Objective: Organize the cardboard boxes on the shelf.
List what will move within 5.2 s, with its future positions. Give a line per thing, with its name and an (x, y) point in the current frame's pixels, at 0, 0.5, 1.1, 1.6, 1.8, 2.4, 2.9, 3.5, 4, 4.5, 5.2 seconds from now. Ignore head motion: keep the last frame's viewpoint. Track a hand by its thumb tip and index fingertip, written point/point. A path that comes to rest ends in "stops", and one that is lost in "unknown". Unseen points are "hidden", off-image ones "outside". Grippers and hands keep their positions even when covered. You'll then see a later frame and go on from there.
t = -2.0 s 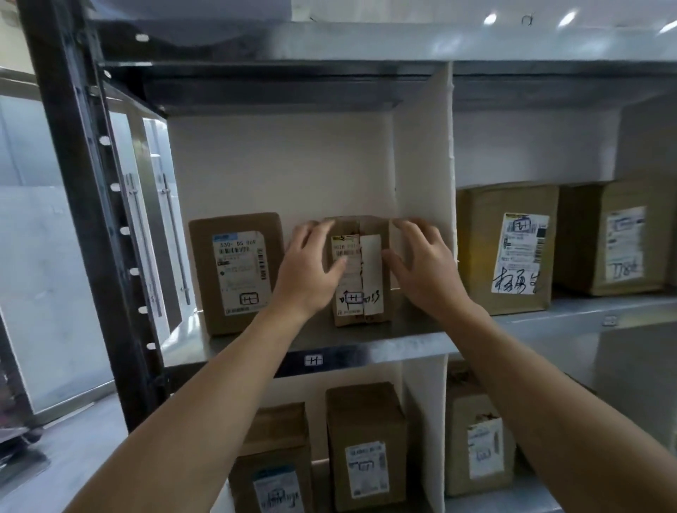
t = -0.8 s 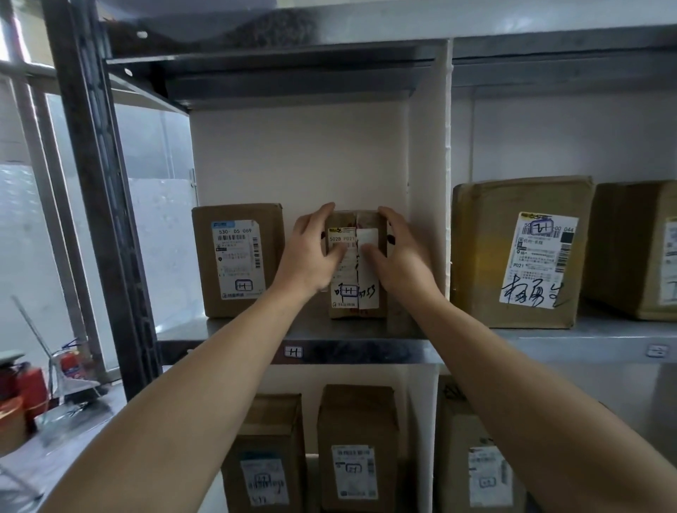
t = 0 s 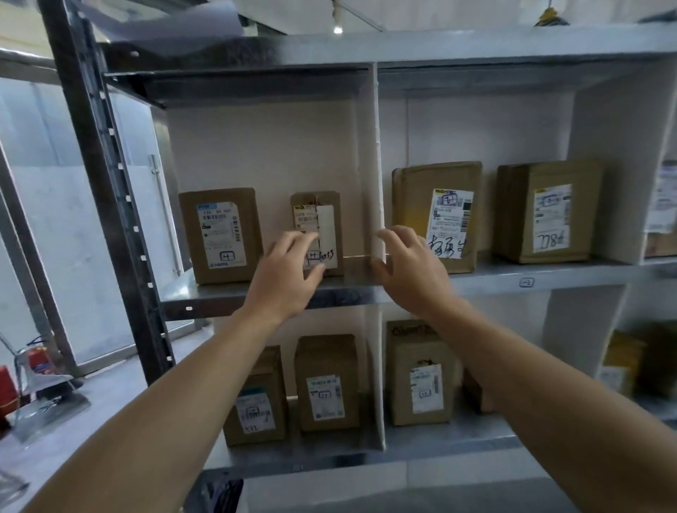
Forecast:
yellow-taped cardboard box with signed label: (438, 217) (438, 217) (435, 223) (424, 224) (423, 223) (407, 221) stops
cardboard box marked 7786: (548, 212) (548, 212) (548, 212) (548, 212) (548, 212) (548, 212) (548, 212) (540, 217) (533, 217) (534, 217) (554, 213)
left hand: (322, 264)/(315, 229) (418, 253)/(414, 220) (437, 190)/(429, 154) (432, 192)/(420, 159) (430, 192)/(420, 159) (435, 187)/(422, 154) (511, 196)/(505, 167) (562, 179)/(554, 153) (547, 183)/(540, 160) (545, 185)/(538, 158) (556, 185)/(544, 158)
right hand: (373, 257)/(378, 231) (473, 258)/(474, 232) (466, 188)/(468, 157) (457, 190)/(460, 159) (455, 191)/(457, 159) (469, 185)/(473, 156) (561, 197)/(563, 174) (588, 179)/(589, 158) (573, 184)/(575, 160) (571, 187)/(572, 162) (588, 180)/(589, 158)

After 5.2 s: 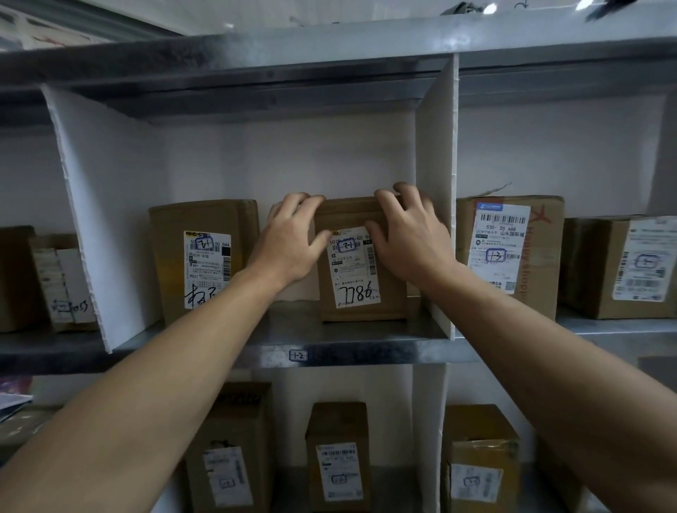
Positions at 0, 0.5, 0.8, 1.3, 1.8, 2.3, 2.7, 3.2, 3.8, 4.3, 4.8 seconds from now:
cardboard box with red shopping print: (510, 254) (510, 254) (510, 254) (510, 254) (488, 264) (476, 262) (458, 261) stops
left hand: (330, 228)/(319, 193) (364, 271)/(353, 226) (471, 285)/(461, 236) (542, 218)/(528, 181) (500, 215)/(485, 187) (503, 220)/(488, 190) (584, 220)/(573, 189) (653, 229)/(635, 196) (626, 239)/(610, 214) (628, 242)/(608, 212) outside
right hand: (370, 221)/(380, 193) (444, 264)/(453, 235) (572, 286)/(579, 244) (579, 216)/(579, 179) (533, 212)/(527, 186) (541, 220)/(535, 189) (634, 222)/(627, 196) outside (666, 236)/(661, 212) (664, 246)/(663, 211) outside

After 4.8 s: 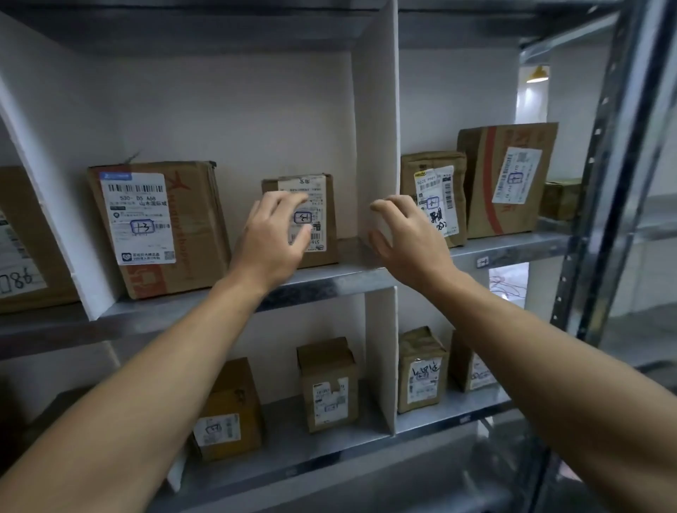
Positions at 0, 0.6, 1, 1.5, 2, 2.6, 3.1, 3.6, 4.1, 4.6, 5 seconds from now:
left hand: (307, 224)/(302, 196) (448, 204)/(444, 173) (448, 179)/(438, 149) (428, 173)/(414, 141) (425, 174)/(412, 145) (490, 165)/(485, 134) (506, 145)/(495, 114) (498, 141)/(489, 118) (505, 138)/(495, 119) (509, 140)/(499, 116) (516, 138)/(503, 111)
right hand: (370, 229)/(375, 207) (484, 199)/(490, 175) (470, 174)/(470, 145) (453, 168)/(450, 147) (454, 174)/(452, 146) (534, 171)/(536, 147) (544, 148)/(546, 124) (535, 139)/(537, 116) (543, 136)/(546, 113) (542, 139)/(547, 113) (543, 147)/(550, 115)

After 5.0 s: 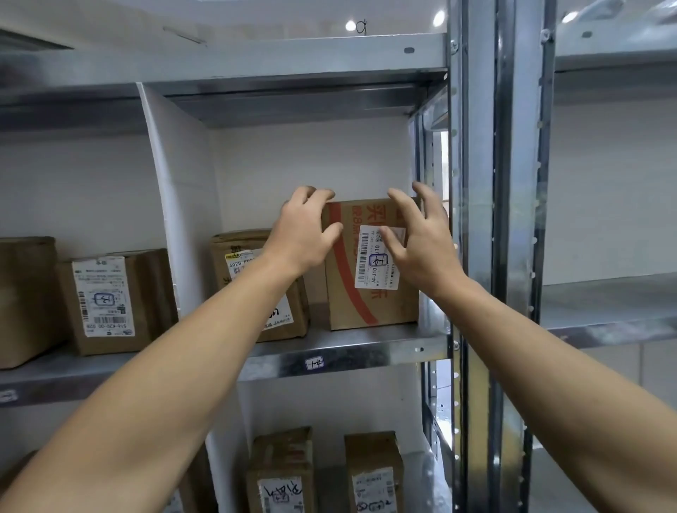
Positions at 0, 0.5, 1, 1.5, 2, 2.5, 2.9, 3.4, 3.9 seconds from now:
left hand: (342, 218)/(331, 188) (293, 276)/(285, 245) outside outside outside outside outside outside outside
right hand: (382, 228)/(390, 192) (352, 286)/(357, 263) outside/(130, 474) outside outside outside outside outside outside

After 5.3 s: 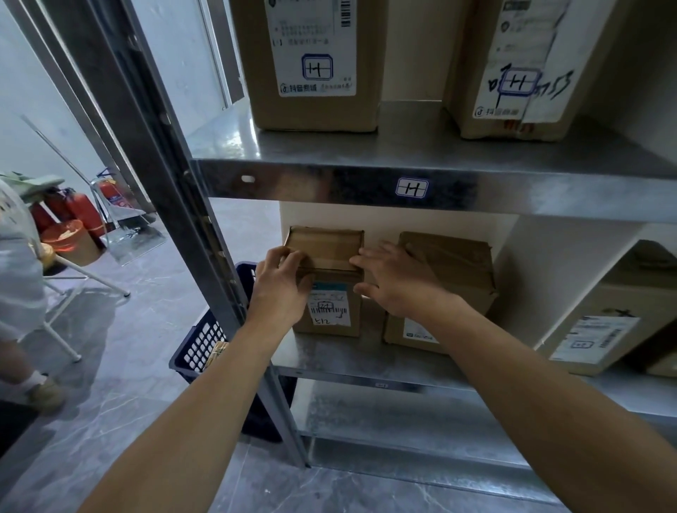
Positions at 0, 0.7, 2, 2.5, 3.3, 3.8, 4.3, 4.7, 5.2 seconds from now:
tall cardboard box with black lettering: (608, 315) (608, 315) (608, 315) (608, 315) (608, 315) (595, 312) (567, 303) (566, 301) (577, 303)
left hand: (309, 275)/(303, 257) (379, 283)/(377, 253) (423, 292)/(417, 262) (451, 337)/(450, 305) outside (642, 302)/(634, 256) (609, 287)/(594, 259) (615, 293)/(592, 264) (630, 294)/(622, 254)
right hand: (353, 283)/(348, 253) (436, 283)/(443, 261) (469, 297)/(477, 276) (524, 362)/(531, 341) outside outside (640, 295)/(637, 259) (635, 304)/(638, 272) outside

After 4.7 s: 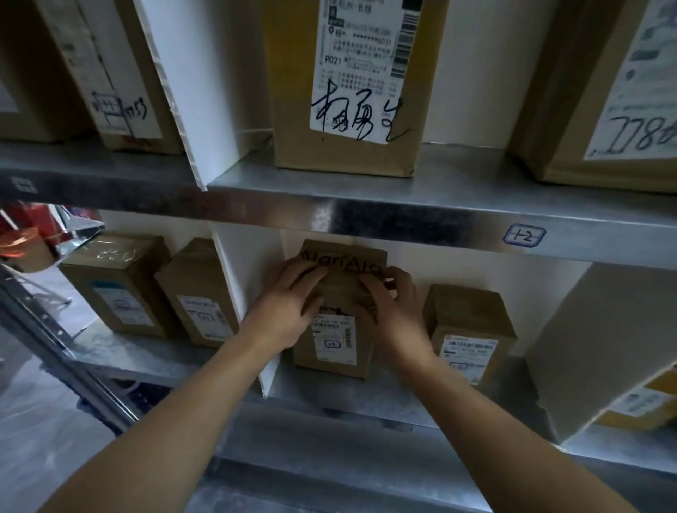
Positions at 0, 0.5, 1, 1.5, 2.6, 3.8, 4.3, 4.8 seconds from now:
small brown box with white label: (469, 333) (469, 333) (458, 340) (457, 340) (485, 344) stops
small yellow-brown box: (645, 400) (645, 400) (645, 400) (645, 400) (645, 400) (645, 400) (670, 382) (670, 380)
left hand: (321, 296)/(320, 270) (327, 297)/(326, 260) (456, 329)/(453, 294) (455, 337)/(449, 312) (479, 341)/(467, 312) outside (660, 374)/(648, 334) (655, 370)/(639, 340)
right hand: (356, 308)/(363, 279) (379, 308)/(385, 274) (492, 333)/(497, 304) (496, 344)/(498, 318) (520, 342)/(521, 321) outside outside outside

